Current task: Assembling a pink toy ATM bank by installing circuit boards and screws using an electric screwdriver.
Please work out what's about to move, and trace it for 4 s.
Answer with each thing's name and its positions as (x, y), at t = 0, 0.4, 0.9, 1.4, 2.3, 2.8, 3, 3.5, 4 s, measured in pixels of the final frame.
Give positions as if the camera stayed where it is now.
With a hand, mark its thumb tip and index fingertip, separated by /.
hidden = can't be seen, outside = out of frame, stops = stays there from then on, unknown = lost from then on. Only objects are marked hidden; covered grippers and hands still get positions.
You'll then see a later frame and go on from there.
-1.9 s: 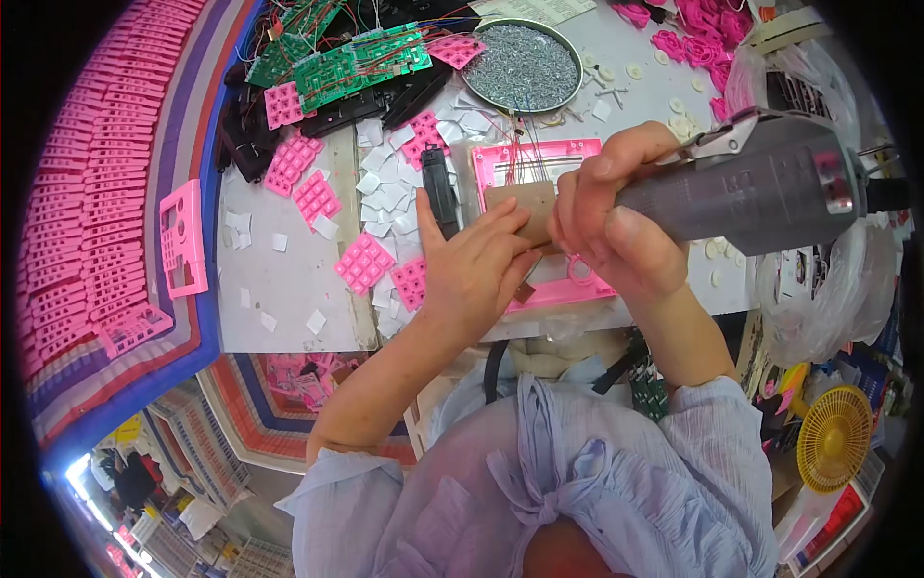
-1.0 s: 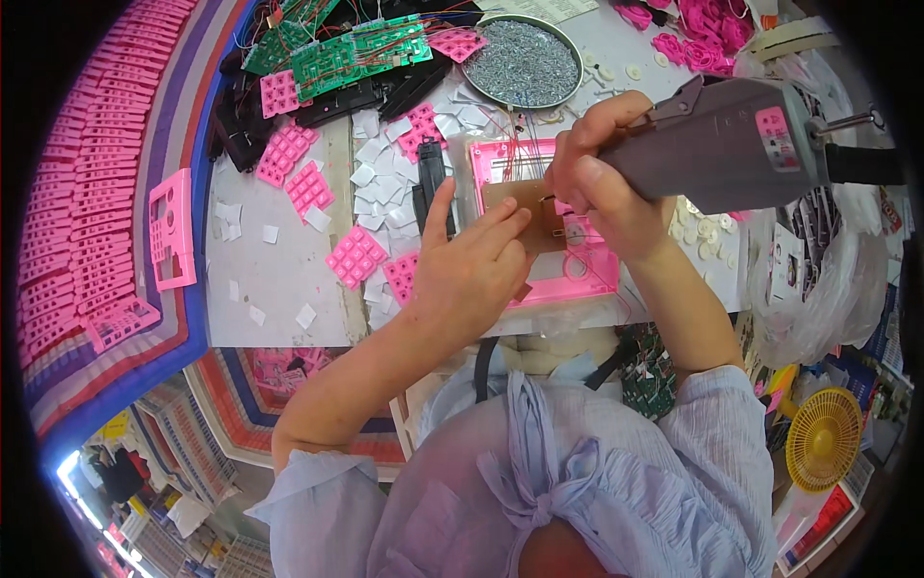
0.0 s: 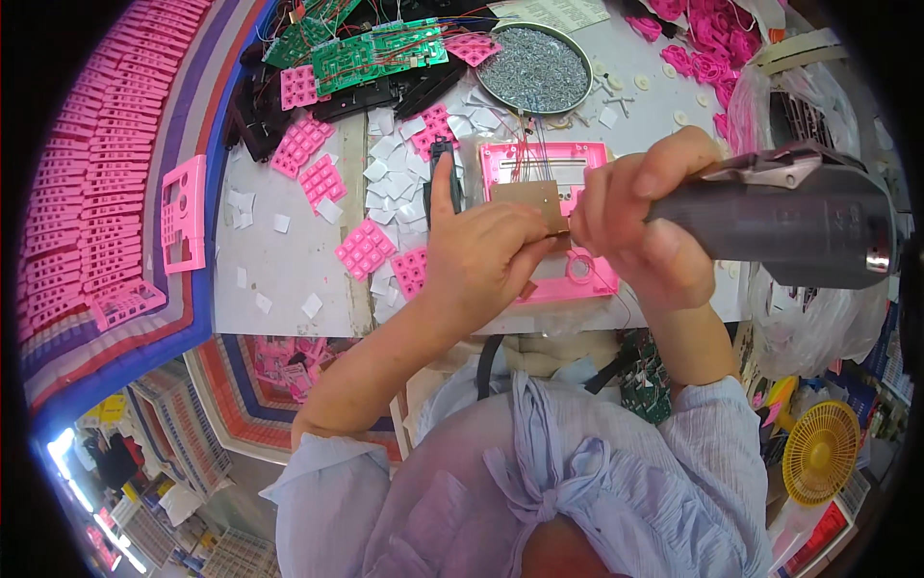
gray electric screwdriver: (758, 217) (776, 217) (742, 194) (752, 236) (710, 217) (666, 251) (733, 234) (719, 232) (655, 136)
left hand: (542, 241)/(543, 236) (552, 226)/(550, 220) (510, 54)/(501, 56) (526, 48)/(505, 52) (502, 295)/(502, 282) (513, 289)/(509, 276) (511, 277)/(507, 268) (513, 263)/(508, 237) (453, 252)/(450, 226)
right hand: (652, 238)/(647, 172) (698, 220)/(686, 155) (621, 203)/(625, 157) (632, 243)/(639, 193) (563, 237)/(579, 197) (523, 258)/(550, 228) (584, 266)/(591, 209) (575, 260)/(585, 201) (508, 174)/(517, 146)

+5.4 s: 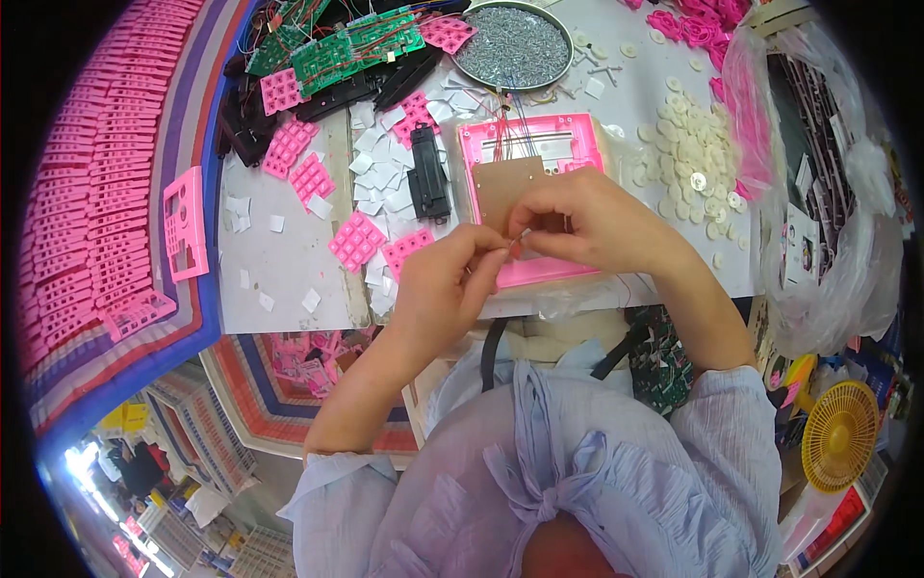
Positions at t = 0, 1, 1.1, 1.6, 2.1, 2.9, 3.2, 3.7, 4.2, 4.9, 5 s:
left hand: (501, 258)/(498, 246) (499, 256)/(497, 244) (499, 255)/(496, 243) (499, 255)/(496, 244) (506, 250)/(506, 246) (501, 234)/(502, 225) (505, 237)/(510, 224) (477, 241)/(500, 227) (477, 261)/(484, 246) (494, 250)/(487, 243) (495, 249)/(488, 243)
right hand: (534, 238)/(518, 227) (530, 229)/(523, 221) (530, 229)/(523, 220) (529, 227)/(523, 221) (529, 254)/(532, 237) (530, 267)/(526, 254) (534, 266)/(532, 254) (539, 262)/(546, 251) (538, 254)/(549, 247) (537, 264)/(546, 256) (536, 265)/(545, 255)

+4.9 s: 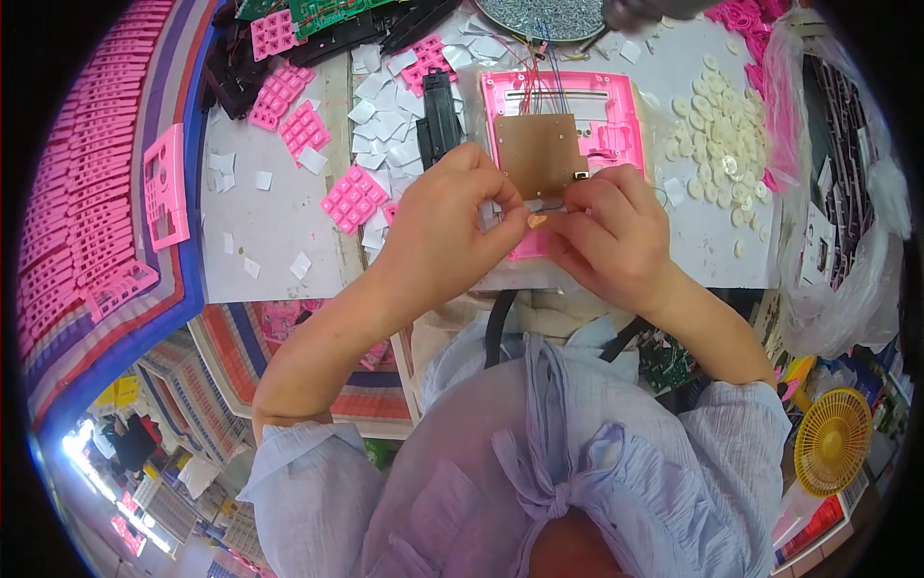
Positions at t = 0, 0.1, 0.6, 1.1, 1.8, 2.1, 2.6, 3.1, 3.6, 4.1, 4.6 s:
left hand: (513, 214)/(505, 206) (514, 214)/(506, 207) (512, 213)/(510, 203) (518, 217)/(517, 206) (491, 239)/(472, 226) (487, 265)/(477, 260) (459, 216)/(452, 216) (388, 196)/(367, 209) (371, 208)/(348, 228) (396, 243)/(389, 248) (516, 238)/(537, 234)
right hand: (559, 234)/(572, 226) (558, 235)/(571, 225) (562, 235)/(558, 218) (567, 253)/(552, 224) (554, 252)/(534, 218) (570, 266)/(540, 224) (557, 272)/(551, 248) (757, 371)/(763, 364) (759, 359)/(763, 353) (764, 357)/(768, 352) (562, 268)/(563, 234)

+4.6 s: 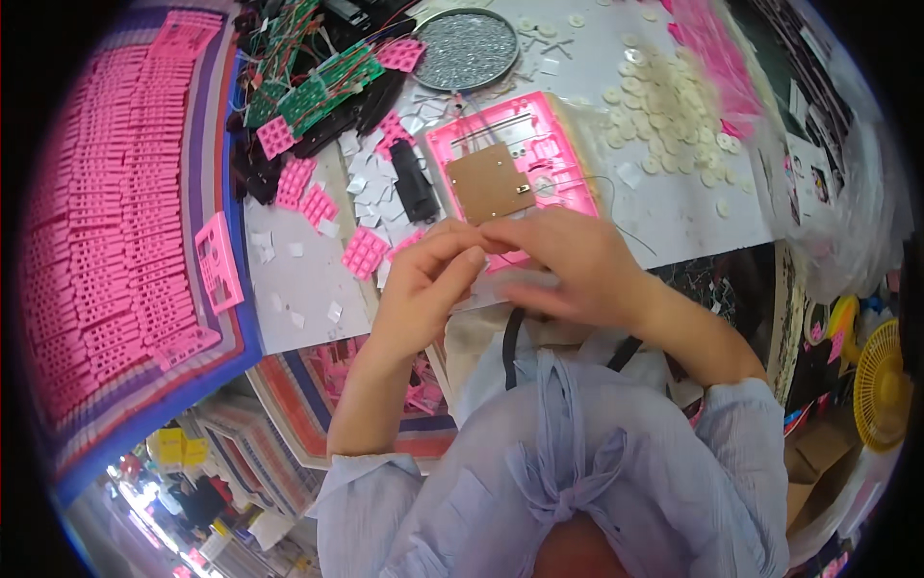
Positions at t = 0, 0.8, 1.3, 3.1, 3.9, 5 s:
left hand: (474, 255)/(494, 248) (447, 354)/(459, 321) (534, 282)/(539, 267) (479, 187)/(477, 168) (443, 134)/(433, 128) (485, 141)/(483, 132)
right hand: (520, 270)/(507, 241) (552, 290)/(545, 273) (556, 285)/(552, 252) (492, 128)/(511, 118) (498, 154)/(508, 143) (501, 124)/(500, 109)

